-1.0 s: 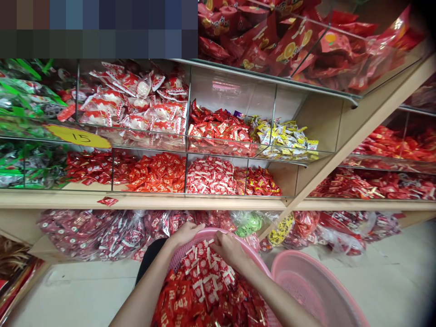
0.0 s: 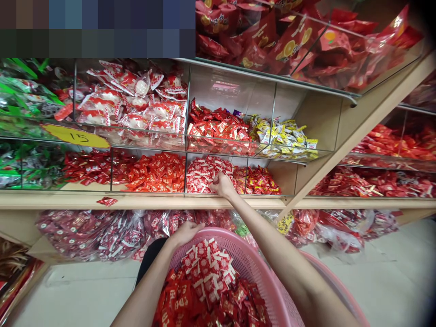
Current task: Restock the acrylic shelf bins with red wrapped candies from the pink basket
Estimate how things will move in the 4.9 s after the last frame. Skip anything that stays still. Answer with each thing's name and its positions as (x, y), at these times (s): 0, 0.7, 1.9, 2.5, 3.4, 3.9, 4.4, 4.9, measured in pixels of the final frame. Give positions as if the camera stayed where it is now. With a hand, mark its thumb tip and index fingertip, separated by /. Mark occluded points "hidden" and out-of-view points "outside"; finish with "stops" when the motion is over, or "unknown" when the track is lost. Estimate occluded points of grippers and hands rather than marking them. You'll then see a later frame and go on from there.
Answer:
small bunch of red-and-white wrapped candies: hidden (218, 181) (215, 244) hidden hidden hidden hidden hidden
right hand: (212, 186)/(215, 182) (210, 183)/(218, 179) (217, 249)/(215, 245) (222, 182)/(222, 176) (226, 183)/(223, 176) (225, 182)/(223, 175) (224, 183)/(224, 177) (229, 196)/(228, 194)

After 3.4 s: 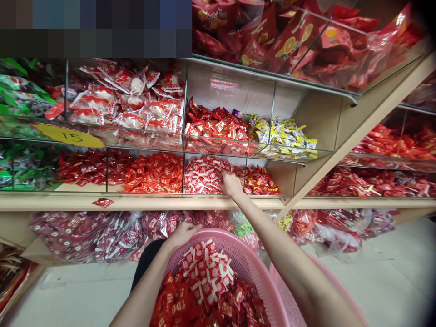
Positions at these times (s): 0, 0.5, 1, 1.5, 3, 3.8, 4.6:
small bunch of red-and-white wrapped candies: hidden hidden hidden (232, 197) (224, 253) hidden hidden
right hand: (225, 184)/(222, 177) (224, 182)/(222, 176) (223, 184)/(223, 178) (227, 197)/(227, 195) (229, 255)/(221, 252) (226, 188)/(222, 186) (221, 189)/(220, 186)

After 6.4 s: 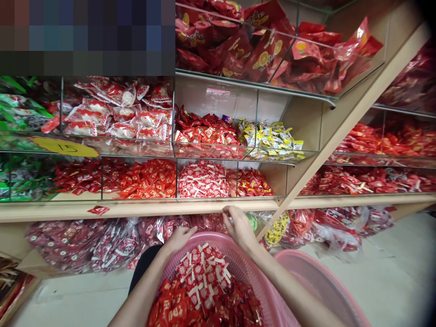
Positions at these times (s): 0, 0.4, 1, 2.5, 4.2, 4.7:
small bunch of red-and-white wrapped candies: hidden hidden hidden hidden (207, 221) (210, 244)
right hand: (226, 215)/(223, 213) (223, 181)/(221, 179) (223, 181)/(222, 180) (206, 221)/(205, 221) (209, 230)/(211, 215) (208, 250)/(207, 241)

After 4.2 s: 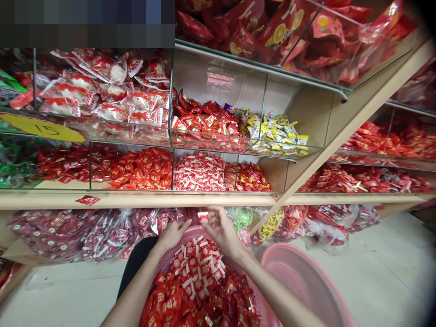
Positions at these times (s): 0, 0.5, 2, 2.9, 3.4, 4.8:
pink plastic basket of candies: (204, 283) (205, 284) (206, 277) (206, 283) (207, 285) (206, 273)
small bunch of red-and-white wrapped candies: (204, 216) (206, 238) hidden hidden hidden hidden
small bunch of red-and-white wrapped candies: hidden hidden (200, 165) (202, 221) hidden hidden
right hand: (206, 225)/(208, 210) (203, 244)/(202, 235) (195, 166)/(203, 160) (208, 228)/(207, 219) (211, 261)/(205, 256) (195, 173)/(204, 164)

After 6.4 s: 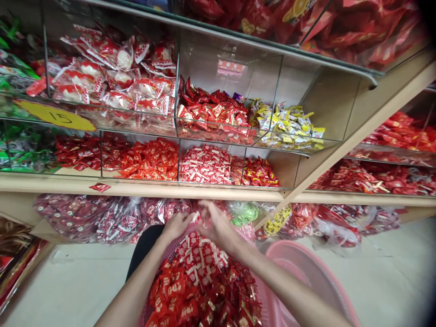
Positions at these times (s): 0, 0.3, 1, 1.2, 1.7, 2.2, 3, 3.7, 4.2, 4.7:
pink plastic basket of candies: hidden hidden hidden (209, 268) (210, 268) (211, 273) stops
small bunch of red-and-white wrapped candies: hidden hidden hidden hidden hidden hidden hidden (202, 169) (206, 248) hidden
right hand: (200, 225)/(199, 204) (198, 272)/(192, 248) (198, 201)/(196, 196) (198, 176)/(199, 169) (198, 182)/(196, 174) (197, 182)/(196, 174) (198, 181)/(197, 174) (202, 175)/(202, 169) (206, 259)/(208, 254) (204, 267)/(201, 261)

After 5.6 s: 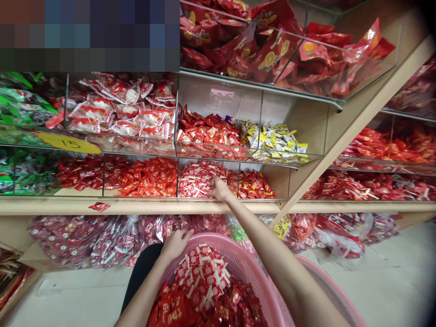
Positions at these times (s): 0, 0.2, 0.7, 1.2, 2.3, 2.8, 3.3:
small bunch of red-and-white wrapped candies: hidden hidden hidden (211, 185) (215, 250) hidden hidden
right hand: (209, 194)/(211, 186) (210, 194)/(210, 186) (209, 194)/(209, 188) (209, 193)/(210, 185) (215, 259)/(212, 242) (214, 220)/(211, 212) (222, 185)/(219, 180)

